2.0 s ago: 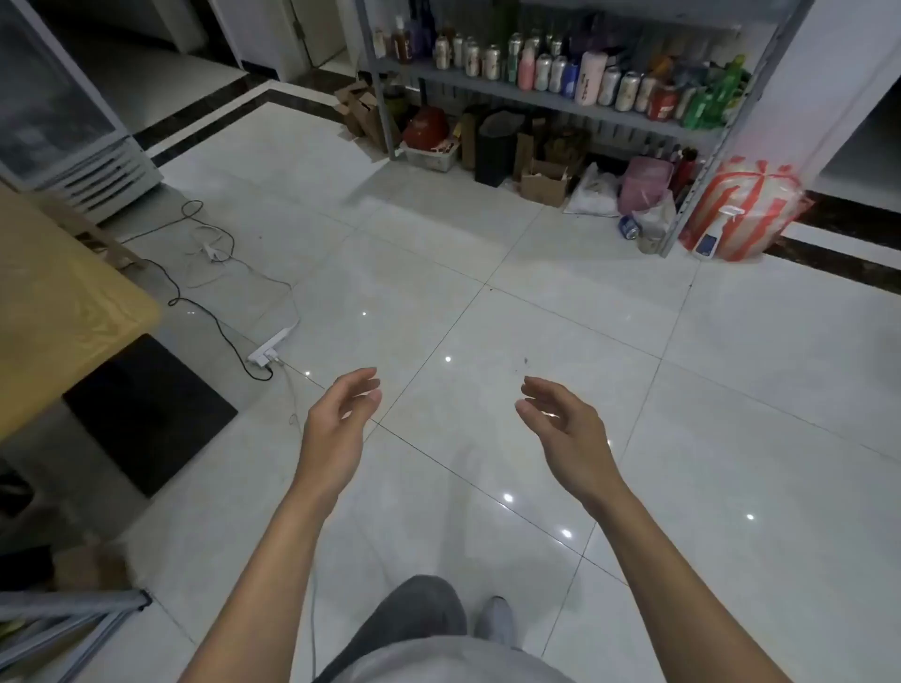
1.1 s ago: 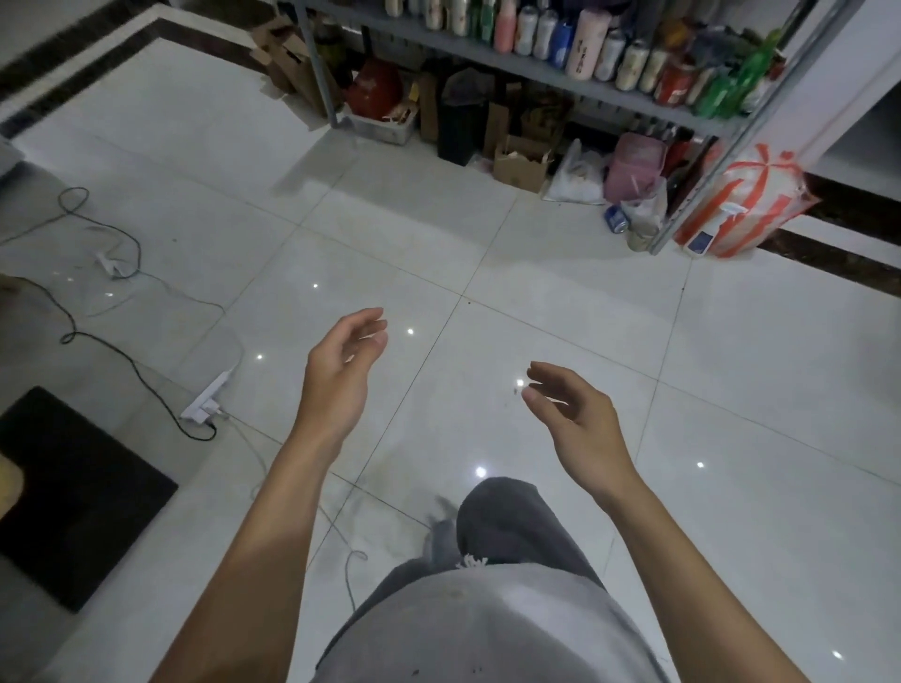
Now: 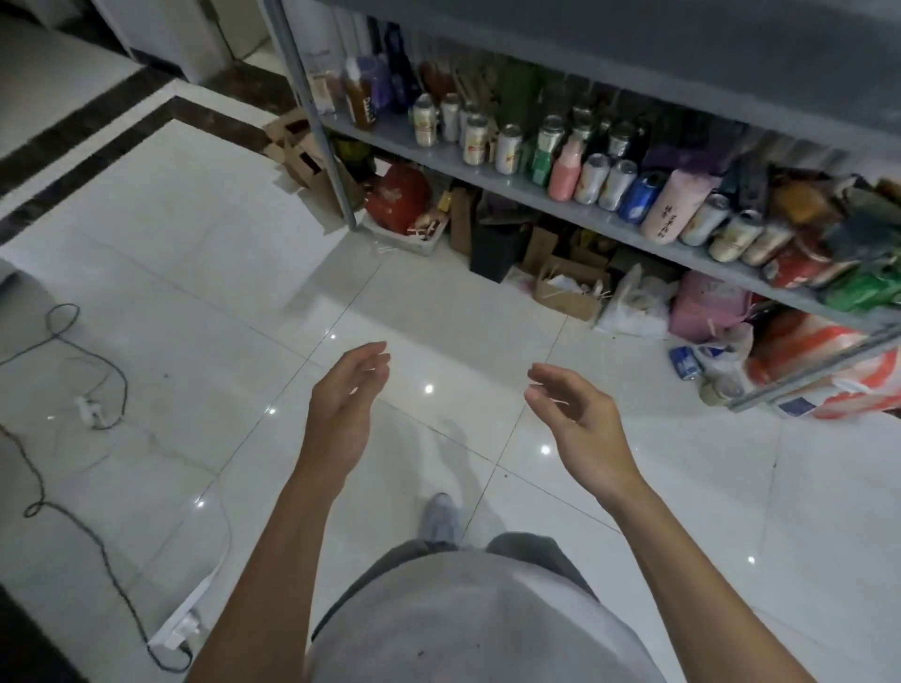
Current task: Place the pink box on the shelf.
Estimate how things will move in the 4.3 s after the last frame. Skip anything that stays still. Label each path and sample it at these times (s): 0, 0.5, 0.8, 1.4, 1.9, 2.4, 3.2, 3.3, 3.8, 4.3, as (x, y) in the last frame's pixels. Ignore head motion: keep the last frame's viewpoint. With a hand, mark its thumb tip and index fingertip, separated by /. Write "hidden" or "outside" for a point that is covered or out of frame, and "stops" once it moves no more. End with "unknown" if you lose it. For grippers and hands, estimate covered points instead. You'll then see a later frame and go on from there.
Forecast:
left hand: (387, 366)/(391, 348) (405, 171)/(411, 159) (383, 101)/(387, 89) outside outside outside outside outside outside outside
right hand: (528, 390)/(527, 367) (508, 204)/(508, 193) (486, 81)/(486, 73) outside outside outside outside outside outside outside

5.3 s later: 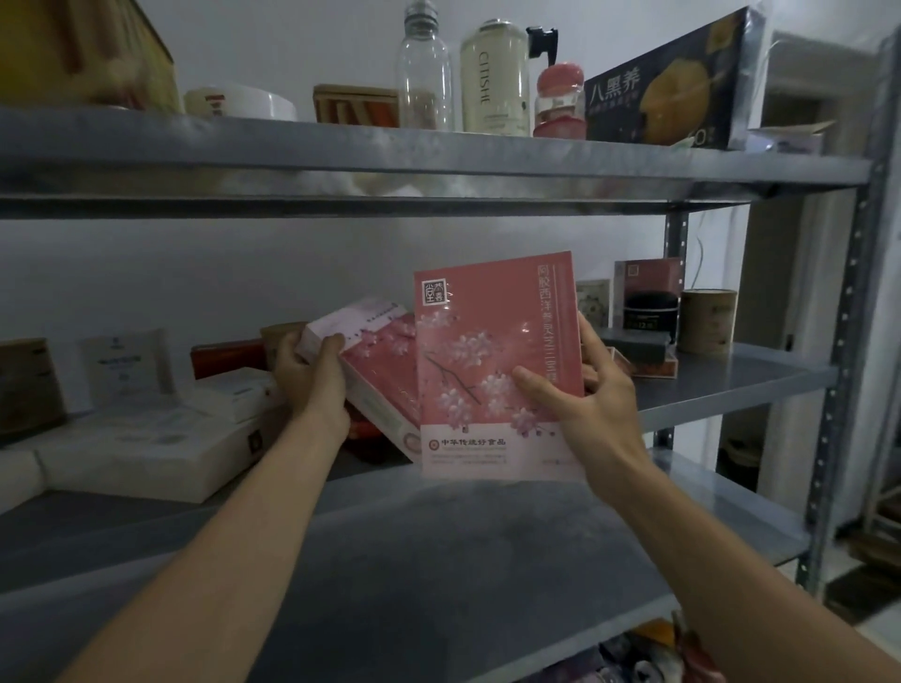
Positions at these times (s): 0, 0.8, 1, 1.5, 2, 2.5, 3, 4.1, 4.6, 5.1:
pink cherry blossom box: (500, 369) (778, 542) outside outside outside outside outside (858, 344) (802, 318) (773, 321)
pink cherry blossom box: (377, 373) (580, 498) (658, 631) outside outside outside outside (796, 347) (755, 321) (720, 322)
left hand: (337, 335)/(318, 326) (563, 402)/(561, 366) (653, 528)/(653, 492) outside outside outside outside/(896, 462) (808, 290)/(788, 268) (770, 270)/(751, 247) (746, 309)/(702, 287)
right hand: (515, 373)/(574, 302) (811, 578)/outside outside outside outside outside outside outside/(896, 329) (868, 317)/(840, 299) (826, 315)/(808, 300)

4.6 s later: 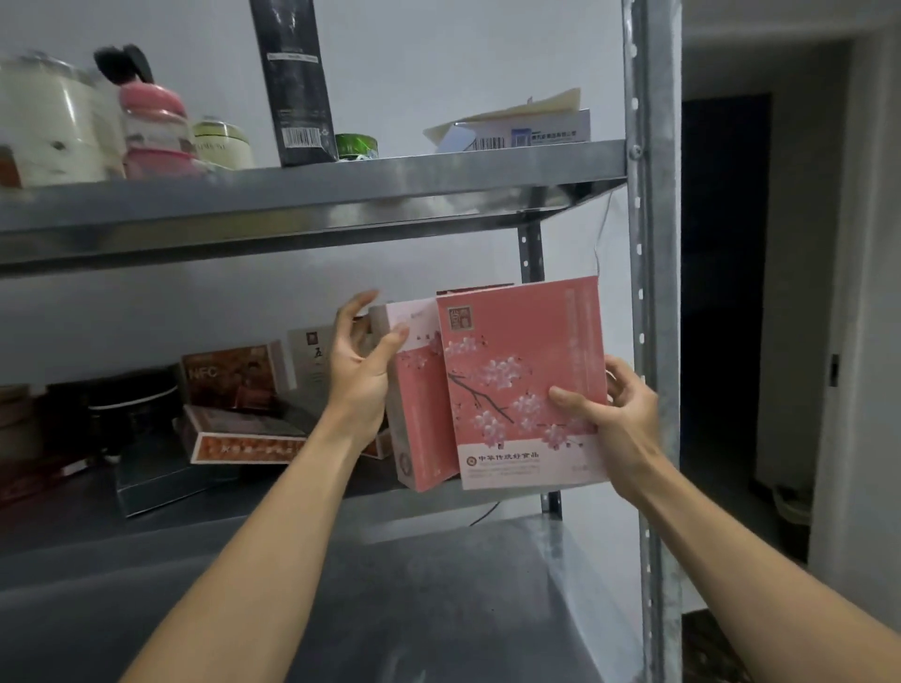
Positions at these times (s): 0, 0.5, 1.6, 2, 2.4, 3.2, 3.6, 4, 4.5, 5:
pink cherry blossom box: (524, 384) (521, 382) (510, 385) (545, 374) (567, 368) (579, 366) stops
pink cherry blossom box: (420, 394) (421, 389) (440, 379) (484, 369) (508, 367) (520, 362) stops
left hand: (404, 325)/(380, 293) (420, 375)/(382, 342) (508, 413)/(435, 332) (541, 400)/(470, 331) (557, 394)/(491, 332) (502, 420)/(485, 379) (423, 405)/(414, 368) (385, 389)/(381, 351) (384, 359)/(377, 331) (395, 345)/(389, 319)
right hand: (549, 395)/(578, 356) (545, 382)/(562, 353) (540, 365)/(550, 352) (555, 359)/(595, 341) (575, 361)/(601, 349) (561, 405)/(571, 408) (464, 421)/(486, 400) (403, 409)/(436, 379) (404, 373)/(454, 347) (411, 361)/(480, 332)

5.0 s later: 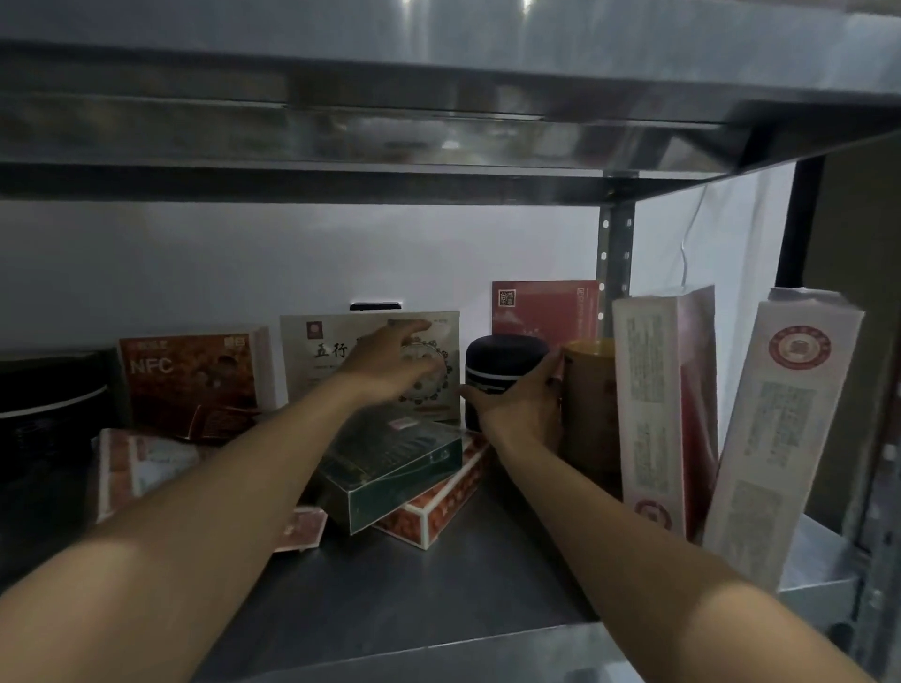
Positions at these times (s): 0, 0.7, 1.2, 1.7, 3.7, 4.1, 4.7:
black jar with white bands: (504, 380) (490, 361) (417, 347) (358, 354) (359, 354) (346, 354) (236, 334)
tan can with yellow lid: (591, 408) (591, 408) (591, 408) (591, 408) hidden (513, 367) (419, 350)
left hand: (443, 356)/(432, 315) (432, 361)/(412, 314) (430, 376)/(393, 281) (377, 376)/(341, 288) (381, 372)/(337, 282) (367, 379)/(326, 283) (268, 353)/(215, 266)
right hand: (460, 379)/(560, 345) (458, 354)/(518, 312) (420, 332)/(460, 279) (485, 340)/(549, 286) unknown

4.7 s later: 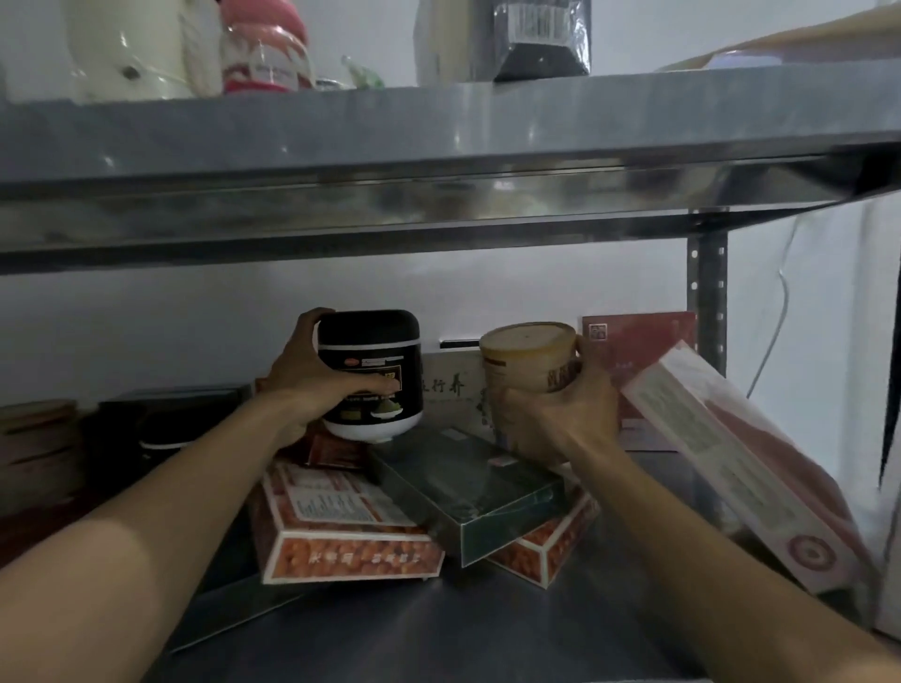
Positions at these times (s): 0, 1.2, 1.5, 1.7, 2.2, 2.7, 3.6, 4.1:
pink cherry blossom box: (753, 472) (753, 472) (753, 472) (753, 472) (753, 472) (753, 472) (753, 472) (837, 533)
black jar with white bands: (370, 375) (334, 390) (337, 390) (338, 389) (338, 390) (353, 390) (363, 396) hidden
tan can with yellow lid: (532, 387) (428, 396) stops
left hand: (401, 392)/(348, 316) (362, 408)/(308, 326) (360, 405)/(310, 327) (362, 402)/(315, 328) (358, 401)/(307, 329) (354, 402)/(320, 343) (384, 421)/(366, 357) (583, 475)/(546, 396)
right hand: (498, 391)/(551, 340) (389, 380)/(446, 352) (393, 380)/(449, 347) (391, 378)/(446, 355) (403, 385)/(450, 359) (410, 397)/(450, 367) (454, 433)/(489, 394) (648, 504)/(669, 448)

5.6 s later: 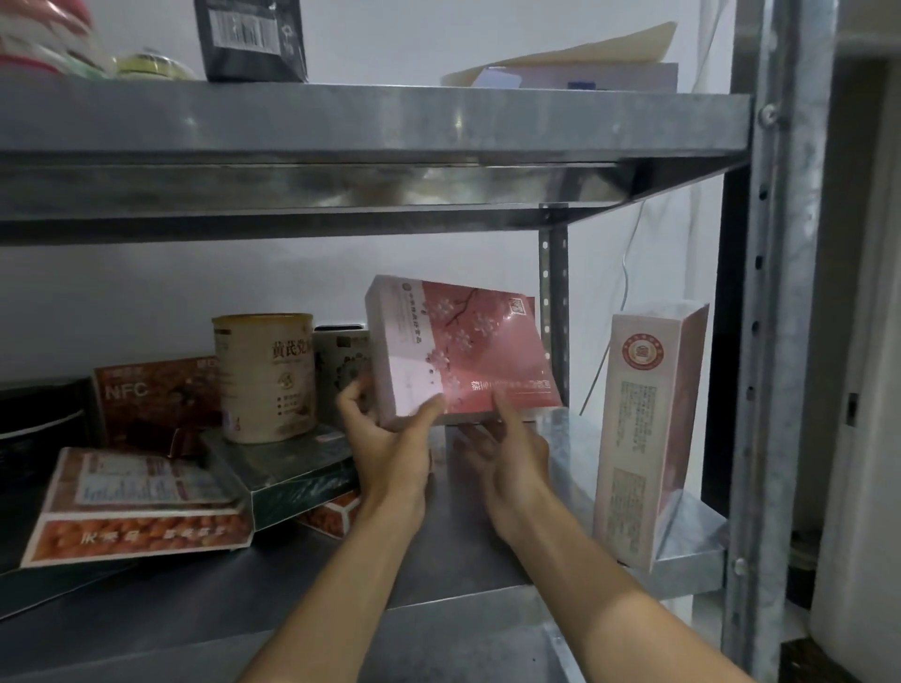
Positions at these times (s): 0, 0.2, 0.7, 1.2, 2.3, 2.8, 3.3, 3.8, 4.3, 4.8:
pink cherry blossom box: (650, 434) (650, 434) (650, 434) (650, 434) (650, 434) (638, 427) (505, 422) (456, 421) (448, 420) (440, 418)
pink cherry blossom box: (462, 349) (440, 349) (408, 331) (410, 380) outside outside (728, 472) (591, 460) (567, 433) (552, 426)
left hand: (443, 397)/(376, 372) (446, 429)/(353, 361) (396, 425)/(353, 389) (374, 502)/(317, 455) (632, 544)/(548, 449) (654, 510)/(601, 439) (494, 486)/(474, 423) (453, 488)/(422, 420) (442, 442)/(425, 410) (454, 465)/(407, 407)
right hand: (490, 393)/(474, 401) (486, 372)/(484, 363) (426, 342)/(477, 310) (441, 384)/(491, 344) outside outside (812, 483)/(885, 398) (642, 456)/(698, 396) (617, 432)/(638, 382) (587, 431)/(602, 393)

